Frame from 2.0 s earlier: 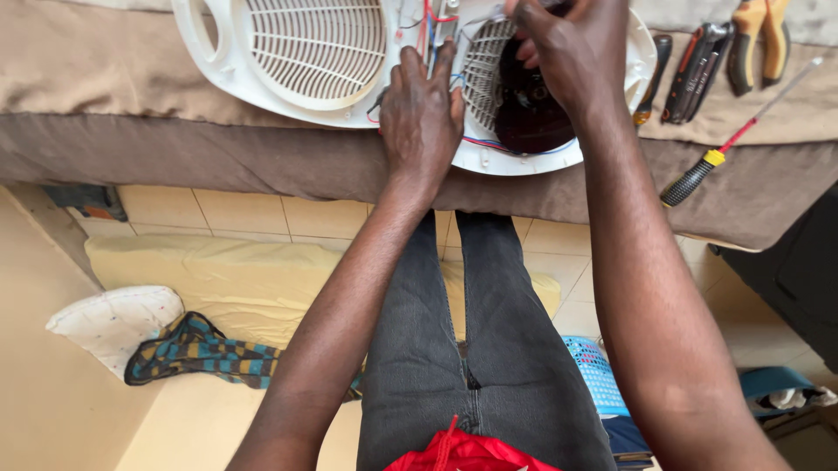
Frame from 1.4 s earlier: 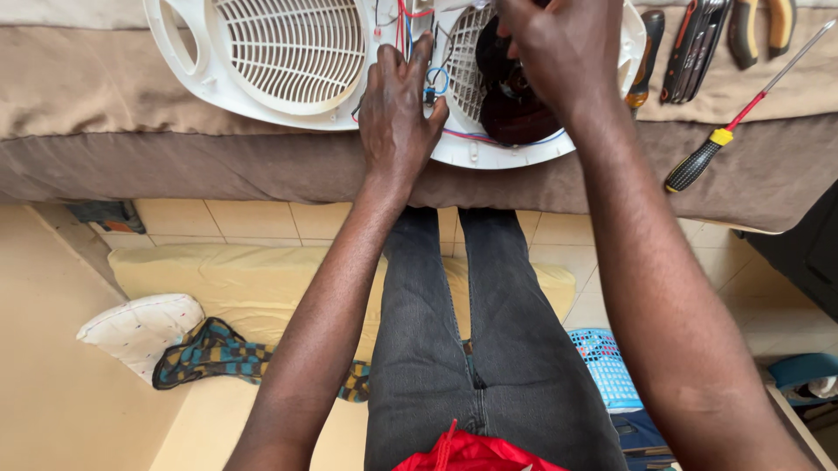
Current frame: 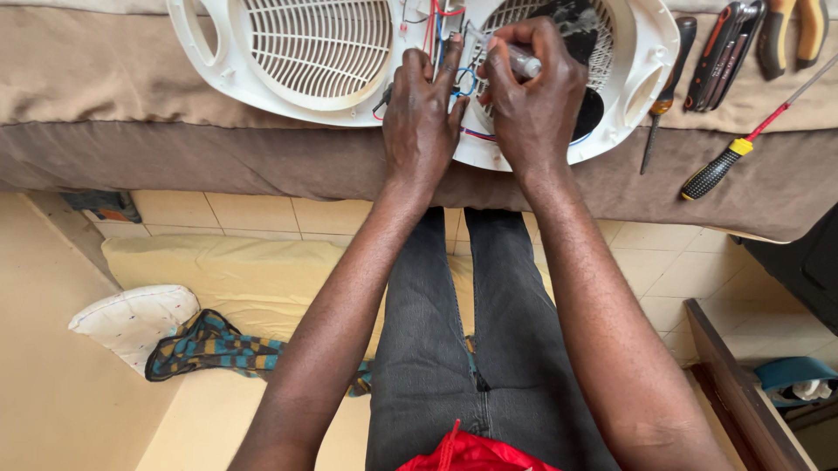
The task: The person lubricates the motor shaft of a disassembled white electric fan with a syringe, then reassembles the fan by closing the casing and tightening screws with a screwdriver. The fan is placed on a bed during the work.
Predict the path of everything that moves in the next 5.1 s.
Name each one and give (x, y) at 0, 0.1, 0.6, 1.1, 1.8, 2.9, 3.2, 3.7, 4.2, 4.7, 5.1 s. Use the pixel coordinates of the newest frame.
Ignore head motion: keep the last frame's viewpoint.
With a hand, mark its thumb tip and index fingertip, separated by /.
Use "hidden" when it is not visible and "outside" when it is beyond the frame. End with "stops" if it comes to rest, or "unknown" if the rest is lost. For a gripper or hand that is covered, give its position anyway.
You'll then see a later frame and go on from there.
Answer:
small clear syringe: (513, 56) (510, 53) (514, 58) (531, 73) (528, 75) (472, 136) (469, 136) (473, 141) (532, 169) (605, 190) (639, 187)
left hand: (464, 102)/(458, 32) (462, 105)/(457, 34) (446, 99)/(453, 35) (454, 104)/(455, 40) (444, 108)/(454, 40) (466, 143)/(454, 93) (415, 149)/(412, 121) (405, 121)/(413, 86) (366, 151)/(373, 146) (422, 121)/(417, 142) (412, 111)/(406, 137)
right hand: (499, 38)/(497, 40) (498, 39)/(497, 42) (493, 39)/(496, 46) (505, 51)/(504, 53) (502, 59)/(502, 58) (473, 127)/(468, 109) (467, 134)/(465, 110) (471, 139)/(470, 115) (514, 157)/(509, 156) (561, 177)/(552, 175) (587, 180)/(583, 174)

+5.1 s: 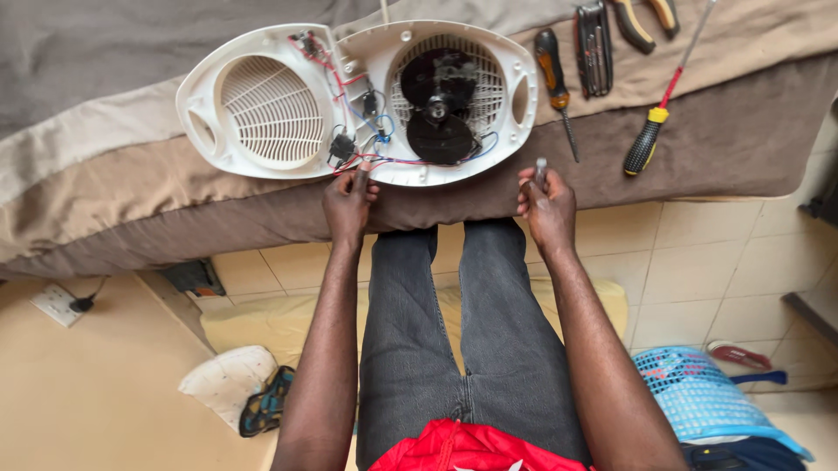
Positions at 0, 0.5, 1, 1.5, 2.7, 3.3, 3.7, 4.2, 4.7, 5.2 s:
small clear syringe: (540, 174) (542, 158) (530, 173) (530, 173) (530, 173) (530, 144) (531, 124) (539, 143) stops
red, yellow and black screwdriver: (657, 115) (657, 115) (657, 115) (657, 115) (657, 115) (657, 115) (657, 115) (660, 113) (549, 173) (503, 129)
left hand: (366, 162)/(372, 182) (380, 182)/(399, 210) (338, 319)/(344, 335) (371, 263)/(377, 280) (315, 144)/(311, 152) (417, 125)/(402, 96) (434, 105)/(407, 100) (442, 110)/(418, 92) (450, 117)/(423, 115) (455, 115)/(431, 108)
right hand: (525, 180)/(521, 176) (532, 153)/(535, 149) (535, 301)/(539, 299) (521, 290)/(525, 295) (545, 174)/(554, 167) (533, 143)/(542, 142) (542, 116)/(548, 116) (649, 118)/(672, 110) (552, 191)/(573, 172) (508, 149)/(527, 132)

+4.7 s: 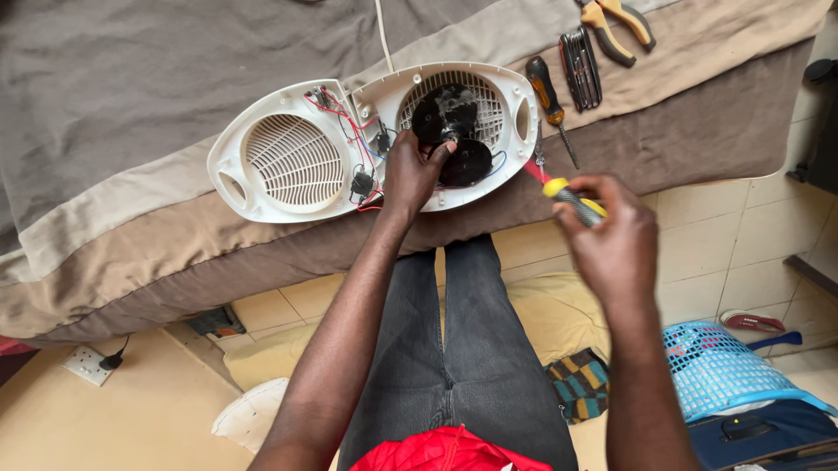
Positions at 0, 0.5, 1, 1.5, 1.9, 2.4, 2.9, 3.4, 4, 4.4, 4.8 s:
white fan body with black blades: (452, 131) (445, 127) (445, 122) (430, 118) (429, 121) (432, 119) (434, 124) (425, 116) stops
red, yellow and black screwdriver: (557, 188) (505, 159) (482, 162) (441, 139) (467, 143) (459, 150) (475, 158) (488, 179) (376, 186) (384, 171) (387, 164)
left hand: (453, 144)/(427, 145) (457, 142)/(433, 138) (460, 137)/(431, 135) (457, 133)/(431, 121) (456, 134)/(433, 124) (461, 134)/(437, 124) (458, 135)/(437, 119) (444, 145)/(418, 118) (437, 140)/(411, 104) (439, 141)/(403, 101) (440, 141)/(405, 101)
right hand: (562, 203)/(579, 183) (516, 174)/(530, 156) (503, 179)/(510, 166) (480, 159)/(486, 159) (493, 140)/(503, 145) (505, 179)/(503, 163) (495, 158)/(503, 165) (511, 193)/(523, 167) (417, 184)/(415, 162) (420, 164)/(419, 147) (432, 158)/(419, 143)

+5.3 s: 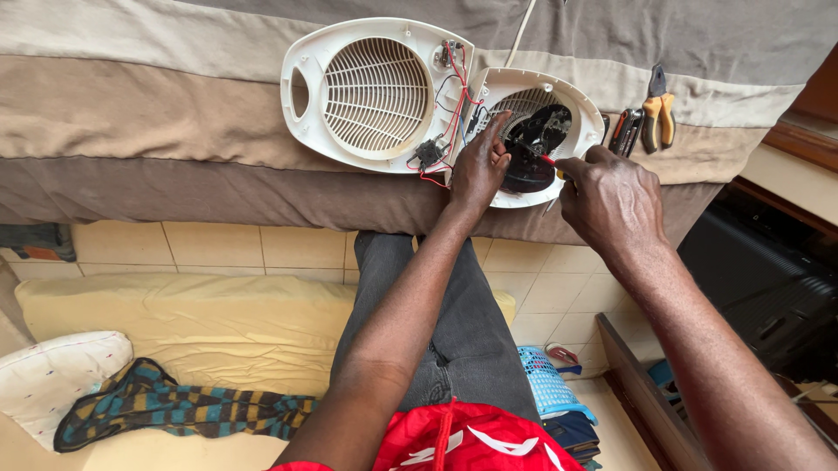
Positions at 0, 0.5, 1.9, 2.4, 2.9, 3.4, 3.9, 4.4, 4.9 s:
white fan body with black blades: (533, 135) (533, 134) (535, 124) (538, 127) (542, 117) (540, 123) (537, 126) (528, 130) (519, 142)
red, yellow and black screwdriver: (558, 170) (556, 172) (542, 160) (549, 163) (534, 150) (550, 159) (539, 159) (541, 171) (595, 253)
left hand: (506, 160)/(506, 109) (506, 160)/(506, 108) (506, 154)/(509, 116) (508, 151)/(511, 119) (504, 145)/(508, 123) (502, 146)/(507, 127) (497, 146)/(502, 126) (491, 153)/(499, 130) (487, 164)/(489, 141)
right hand: (570, 184)/(561, 165) (570, 188)/(563, 167) (558, 187)/(567, 185) (561, 172)/(574, 166) (547, 173)/(551, 173) (556, 165)/(574, 161) (551, 166)/(556, 168) (538, 176)/(551, 193) (574, 256)/(569, 245)

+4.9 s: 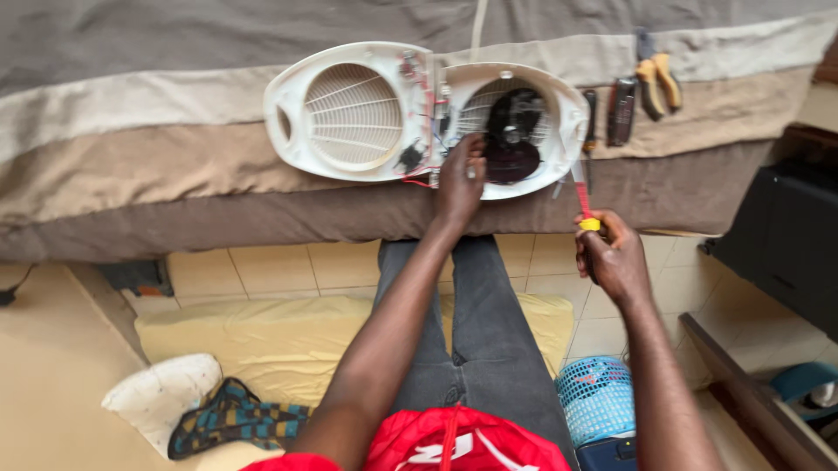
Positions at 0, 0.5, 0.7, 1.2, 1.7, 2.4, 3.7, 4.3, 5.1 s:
white fan front cover with grille: (351, 113) (351, 113) (351, 113) (372, 119) (408, 109) (428, 112) (400, 120) (420, 116) (420, 116)
white fan body with black blades: (511, 128) (546, 134) (546, 134) (538, 140) (567, 147) (559, 145) (535, 146) (530, 148) (527, 148)
red, yellow and black screwdriver: (589, 224) (679, 170) (666, 156) stops
left hand: (481, 157)/(478, 133) (437, 192)/(432, 181) (403, 191)/(398, 186) (340, 165)/(329, 159) (376, 157)/(362, 138) (392, 166)/(380, 154) (389, 172)/(376, 196) (487, 96)/(488, 75) (360, 73)/(352, 56)
right hand: (585, 233)/(580, 223) (655, 179)/(670, 176) (653, 168)/(662, 162) (579, 168)/(571, 153) (605, 196)/(607, 183) (599, 172)/(596, 159) (582, 175)/(577, 162) stops

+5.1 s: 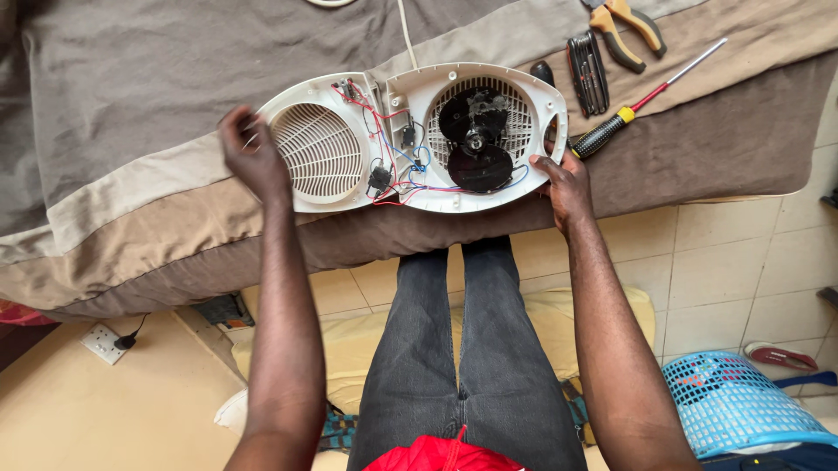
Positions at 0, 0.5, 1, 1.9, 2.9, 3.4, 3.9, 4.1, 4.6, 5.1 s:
white fan front cover with grille: (314, 147) (314, 147) (302, 144) (476, 134) (477, 143) (479, 137) (477, 137) (446, 164) (313, 173) (323, 174)
white fan body with black blades: (478, 136) (469, 138) (474, 133) (470, 106) stops
left hand: (264, 115)/(251, 103) (330, 150)/(313, 138) (235, 161)/(238, 157) (399, 150)/(346, 124) (409, 169)/(397, 151) (412, 159)/(400, 143) (396, 165)/(397, 154) (368, 159)/(386, 158) (298, 183)/(331, 158) (300, 185)/(329, 161)
right hand: (534, 158)/(539, 140) (529, 176)/(534, 163) (530, 163)/(532, 155) (560, 143)/(572, 101) (575, 126)/(576, 93) (571, 128)/(576, 94) (560, 138)/(583, 100) (499, 206)/(522, 168) (391, 217)/(389, 206) (428, 150)/(432, 166)

